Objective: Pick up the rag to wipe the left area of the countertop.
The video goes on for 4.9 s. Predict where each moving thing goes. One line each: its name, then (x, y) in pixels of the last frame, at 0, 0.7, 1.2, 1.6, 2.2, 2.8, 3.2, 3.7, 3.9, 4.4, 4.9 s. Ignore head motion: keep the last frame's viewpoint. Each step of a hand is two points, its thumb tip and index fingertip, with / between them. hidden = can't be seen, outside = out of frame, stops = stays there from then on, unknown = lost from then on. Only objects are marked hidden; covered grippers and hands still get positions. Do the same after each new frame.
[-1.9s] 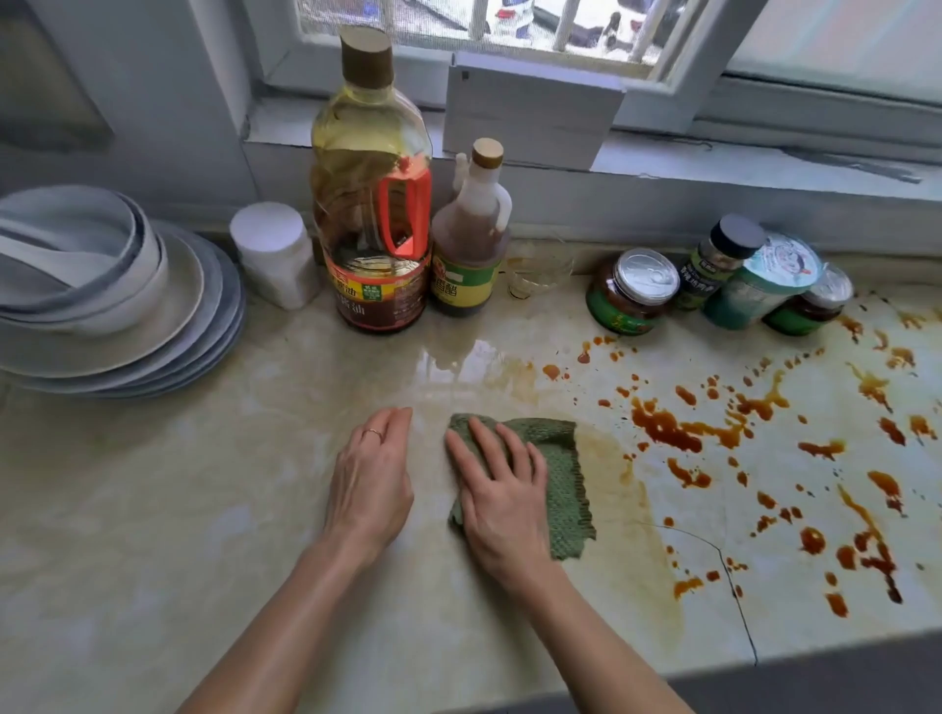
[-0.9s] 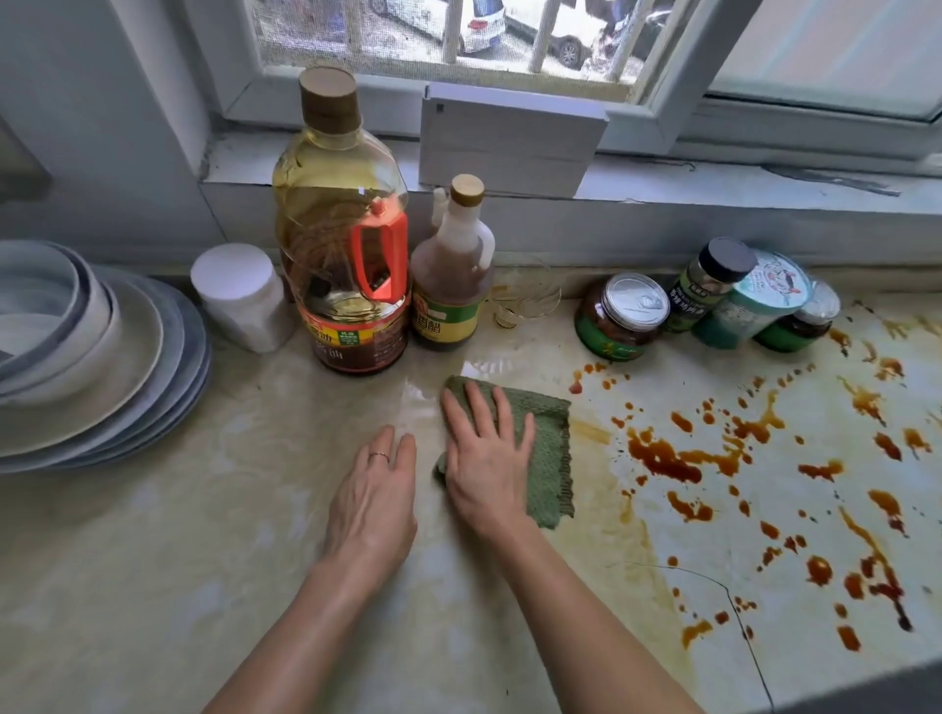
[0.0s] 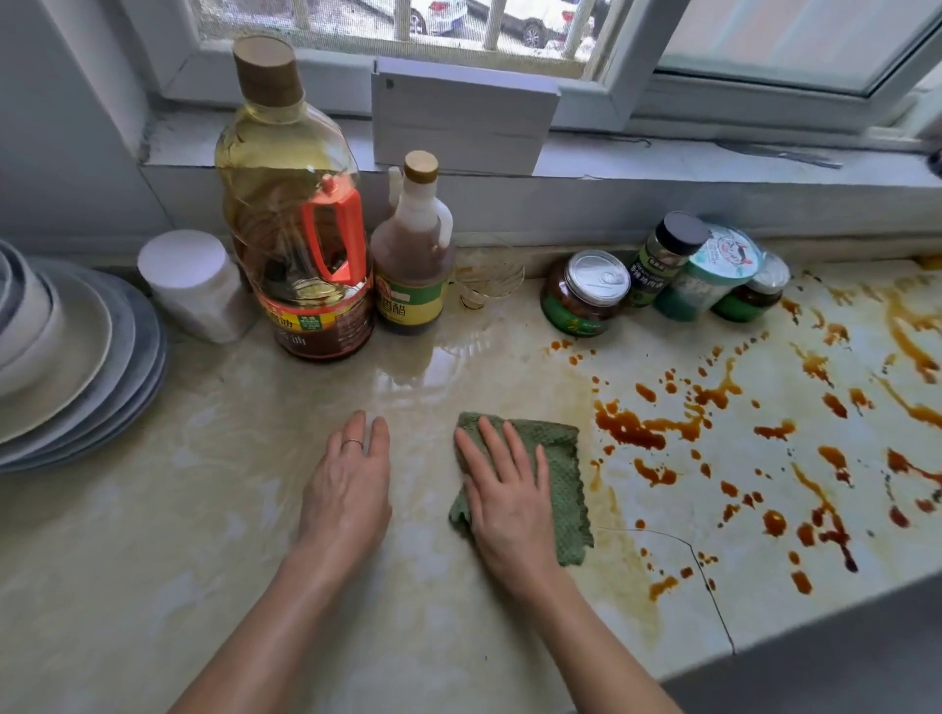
green rag: (524, 484) (553, 532) (608, 557) (638, 569) (631, 608) (650, 568) (632, 582) (624, 552) (650, 537) (622, 500) (616, 469)
left hand: (360, 476)/(376, 399) (370, 481)/(375, 410) (510, 565)/(499, 476) (491, 547)/(507, 481) (483, 559)/(507, 480) (477, 556)/(506, 478) (478, 550)/(505, 478) (474, 558)/(506, 477) (474, 556)/(506, 477) (473, 509)/(489, 441) (472, 460)/(488, 404)
right hand: (468, 476)/(463, 429) (509, 526)/(493, 473) (558, 563)/(536, 515) (590, 574)/(563, 528) (582, 630)/(553, 577) (599, 585)/(571, 539) (579, 606)/(557, 545) (574, 572)/(551, 515) (594, 547)/(588, 490) (574, 505)/(558, 458) (579, 476)/(562, 430)

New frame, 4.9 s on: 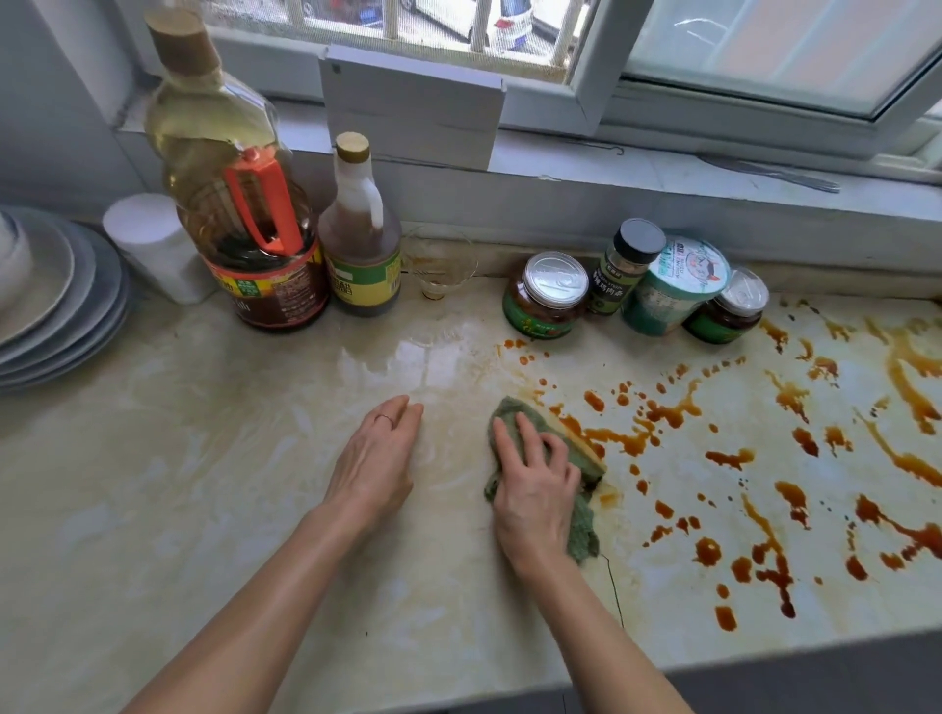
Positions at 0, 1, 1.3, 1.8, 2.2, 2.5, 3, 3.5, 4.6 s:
green rag: (543, 471) (508, 383) (507, 373) (550, 390) (573, 402) (570, 401) (579, 437) (552, 492) (595, 532)
left hand: (391, 440)/(418, 388) (422, 398)/(436, 361) (436, 387)/(451, 347) (432, 387)/(450, 340) (428, 393)/(449, 339) (430, 395)/(450, 338) (426, 398)/(449, 340) (429, 399)/(449, 344) (496, 477)/(509, 458)
right hand: (504, 473)/(497, 426) (474, 375)/(477, 348) (475, 370)/(478, 337) (526, 378)/(513, 344) (549, 384)/(541, 342) (540, 382)/(535, 342) (547, 421)/(550, 374) (513, 496)/(503, 438) (566, 534)/(595, 494)

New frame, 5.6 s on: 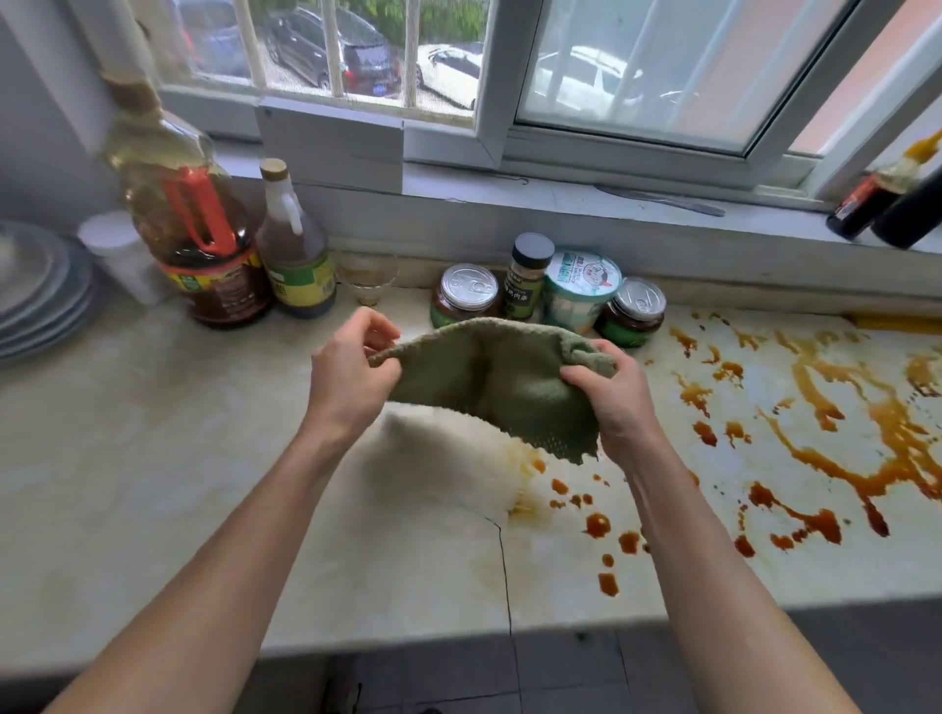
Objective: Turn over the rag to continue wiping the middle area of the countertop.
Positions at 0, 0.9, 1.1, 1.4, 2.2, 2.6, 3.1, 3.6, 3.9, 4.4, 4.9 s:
green rag: (493, 375) (396, 461) (410, 436) (449, 396) (406, 472) (451, 464) (447, 481) (421, 452) (489, 409) (426, 378) (494, 412)
left hand: (390, 361)/(396, 342) (355, 460)/(355, 444) (455, 496)/(411, 419) (393, 406)/(416, 374) (394, 456)/(413, 396) (340, 426)/(352, 395) (339, 441)/(360, 414) (333, 444)/(346, 403) (328, 451)/(341, 406) (336, 461)/(348, 413) (369, 457)/(355, 412)
right hand: (560, 369)/(563, 352) (451, 456)/(425, 456) (461, 400)/(442, 383) (500, 433)/(478, 415) (458, 415)/(450, 392) (419, 465)/(427, 425) (401, 483)/(431, 432) (371, 455)/(377, 420) (456, 399)/(455, 365) (392, 376)/(383, 343) (462, 397)/(470, 369)

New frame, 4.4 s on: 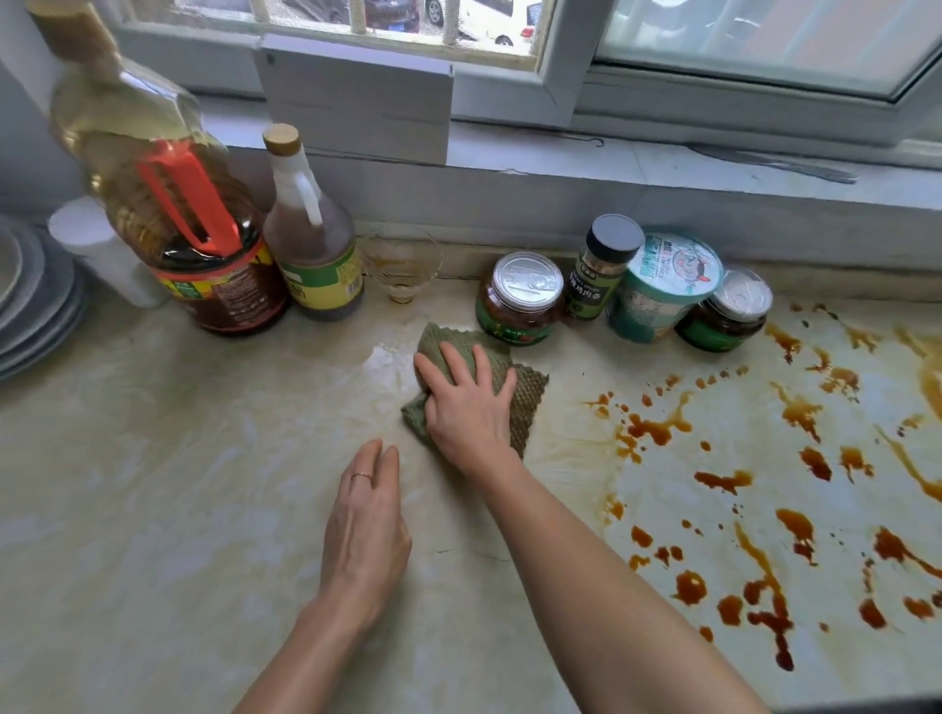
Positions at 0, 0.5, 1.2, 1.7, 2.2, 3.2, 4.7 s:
green rag: (474, 395) (557, 438) (599, 571) (582, 630) (619, 635) (630, 606) (610, 480)
left hand: (372, 507)/(384, 444) (411, 500)/(393, 443) (457, 546)/(479, 474) (473, 547)/(490, 479) (466, 546)/(487, 478) (462, 551)/(487, 477) (494, 498)/(496, 438)
right hand: (433, 394)/(422, 352) (519, 420)/(527, 384) (559, 556)/(554, 514) (541, 637)/(519, 583) (591, 648)/(560, 599) (593, 619)/(565, 563) (561, 469)/(564, 427)

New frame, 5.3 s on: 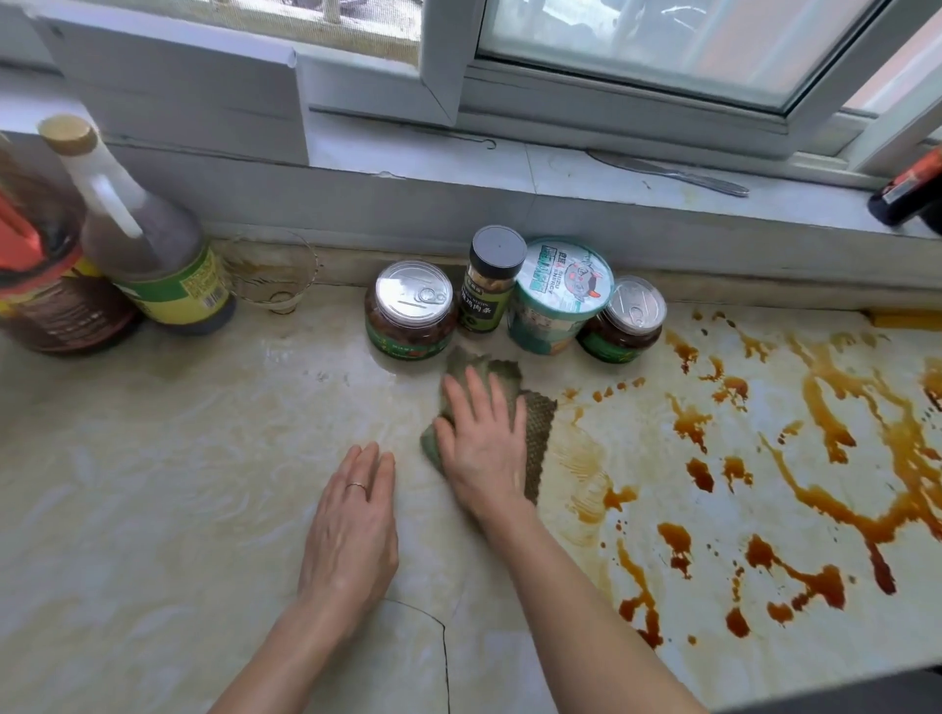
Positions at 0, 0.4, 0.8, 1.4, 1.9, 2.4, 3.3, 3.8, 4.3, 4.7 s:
green rag: (492, 427) (513, 433) (523, 453) (540, 495) (513, 550) (529, 573) (588, 619) (600, 629) (606, 637) (635, 635)
left hand: (371, 525)/(379, 467) (369, 532)/(380, 465) (378, 521)/(383, 454) (393, 511)/(388, 440) (396, 513)/(386, 444) (401, 522)/(394, 449) (448, 629)/(448, 558) (453, 627)/(453, 546) (457, 628)/(458, 542) (451, 634)/(458, 544)
right hand: (439, 418)/(452, 380) (474, 423)/(482, 387) (487, 446)/(494, 407) (491, 475)/(505, 433) (468, 551)/(461, 500) (486, 582)/(470, 534) (552, 650)/(531, 602) (545, 652)/(535, 603) (560, 669)/(542, 632) (595, 660)/(572, 619)

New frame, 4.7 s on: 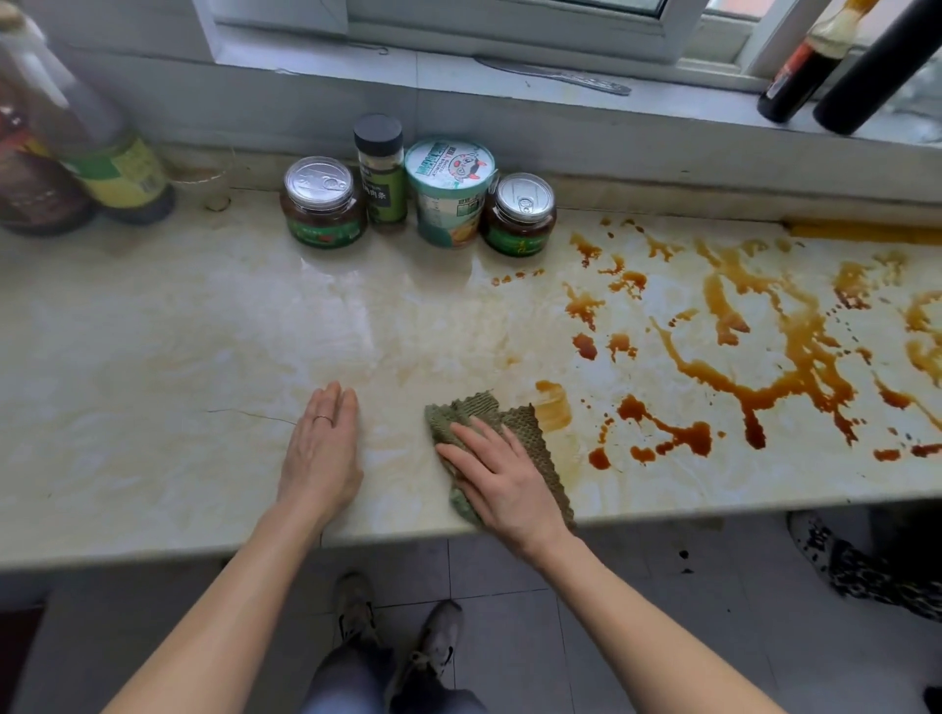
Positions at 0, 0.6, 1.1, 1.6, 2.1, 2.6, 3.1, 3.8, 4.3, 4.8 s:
green rag: (497, 458) (550, 416) (533, 411) (518, 420) (500, 435) (535, 432) (540, 391) (539, 389) (517, 374) (497, 318)
left hand: (332, 446)/(342, 377) (343, 436)/(344, 382) (363, 415)/(366, 360) (378, 418)/(389, 357) (380, 428)/(388, 362) (377, 428)/(383, 363) (377, 427)/(388, 363) (379, 395)/(391, 363) (400, 332)/(409, 298) (408, 322)/(414, 294)
right hand: (459, 476)/(443, 446) (503, 416)/(504, 381) (487, 413)/(480, 382) (467, 426)/(469, 385) (450, 448)/(442, 412) (489, 449)/(481, 411) (491, 396)/(488, 358) (494, 375)/(504, 347) (477, 363)/(482, 335) (453, 310)/(463, 286)

